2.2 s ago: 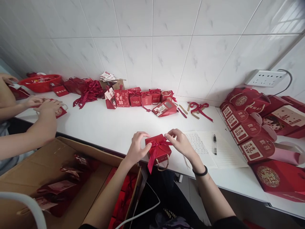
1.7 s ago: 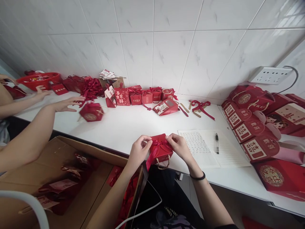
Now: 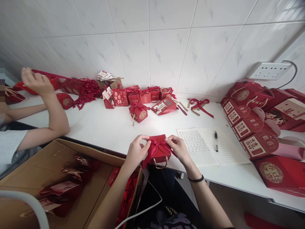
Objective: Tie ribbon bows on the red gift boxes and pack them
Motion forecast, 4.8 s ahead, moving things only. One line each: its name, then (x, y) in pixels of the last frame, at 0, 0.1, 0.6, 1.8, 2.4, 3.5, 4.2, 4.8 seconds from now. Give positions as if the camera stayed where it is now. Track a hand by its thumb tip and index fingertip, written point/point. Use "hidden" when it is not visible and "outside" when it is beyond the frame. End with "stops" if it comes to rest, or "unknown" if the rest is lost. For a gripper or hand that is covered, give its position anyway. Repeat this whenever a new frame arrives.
right hand: (165, 138)/(167, 144) (165, 138)/(167, 145) (165, 139)/(168, 145) (166, 139)/(169, 146) (166, 139)/(169, 146) (165, 139)/(168, 145) (159, 138)/(158, 137) (155, 136)/(155, 141)

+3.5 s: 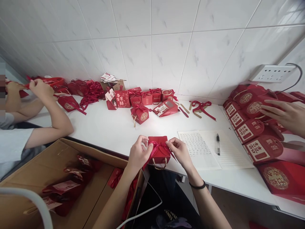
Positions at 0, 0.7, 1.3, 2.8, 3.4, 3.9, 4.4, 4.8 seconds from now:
left hand: (152, 143)/(149, 143) (150, 142)/(149, 143) (150, 144)/(151, 146) (150, 145)/(145, 149) (150, 140)/(150, 145) (151, 141)/(148, 147) (151, 142)/(148, 149) (151, 143)/(149, 150)
right hand: (166, 141)/(168, 146) (160, 139)/(159, 138) (156, 138)/(156, 143) (167, 137)/(169, 143) (167, 137)/(170, 145) (165, 139)/(169, 146) (166, 139)/(170, 147) (168, 138)/(171, 147)

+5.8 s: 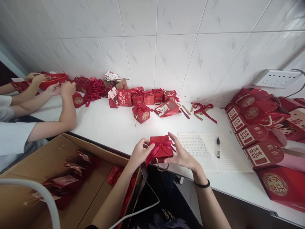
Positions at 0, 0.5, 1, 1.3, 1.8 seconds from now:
red gift box with ribbon bow: (161, 149) (163, 142) (171, 148) stops
left hand: (153, 143)/(149, 147) (164, 154)/(171, 155) (177, 177)/(183, 174) (175, 178)/(182, 176) (141, 139)/(140, 132)
right hand: (165, 159)/(168, 133) (163, 155)/(177, 130) (170, 162)/(197, 135) (170, 162)/(196, 135) (170, 160)/(187, 132)

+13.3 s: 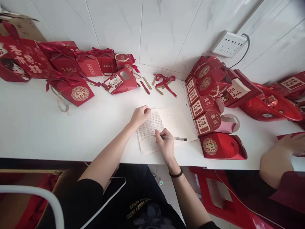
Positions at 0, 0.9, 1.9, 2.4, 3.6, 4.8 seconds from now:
red gift box with ribbon bow: hidden hidden (49, 99) (49, 99) (58, 105) (116, 150)
black and clear pen: (173, 138) (171, 137) (174, 147) (154, 135) (158, 120) (169, 129)
left hand: (150, 110)/(147, 115) (151, 112)/(148, 117) (151, 112)/(149, 117) (158, 127)/(158, 128) (54, 111)/(25, 92) (98, 154)/(96, 160)
right hand: (156, 131)/(161, 139) (156, 134)/(162, 141) (164, 132)/(164, 135) (153, 114)/(150, 114) (159, 110)/(160, 108) (124, 144)/(129, 151)

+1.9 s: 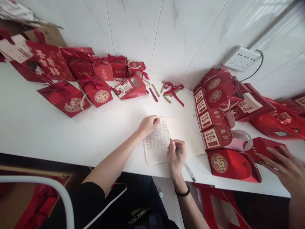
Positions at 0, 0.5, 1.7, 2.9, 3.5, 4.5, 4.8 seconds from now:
red gift box with ribbon bow: (66, 99) (66, 99) (72, 107) (123, 158) (124, 158) (125, 157) (128, 157)
black and clear pen: (183, 160) (165, 147) (167, 129) (181, 143) stops
left hand: (159, 120)/(157, 125) (165, 137)/(166, 138) (69, 113)/(45, 93) (107, 162)/(104, 166) (107, 160)/(102, 168) (90, 162)/(86, 170) (68, 160)/(59, 168)
right hand: (172, 143)/(171, 145) (164, 125)/(160, 124) (168, 119)/(168, 117) (133, 153)/(136, 160) (135, 154)/(142, 163) (151, 149)/(151, 157) (165, 149)/(166, 159)

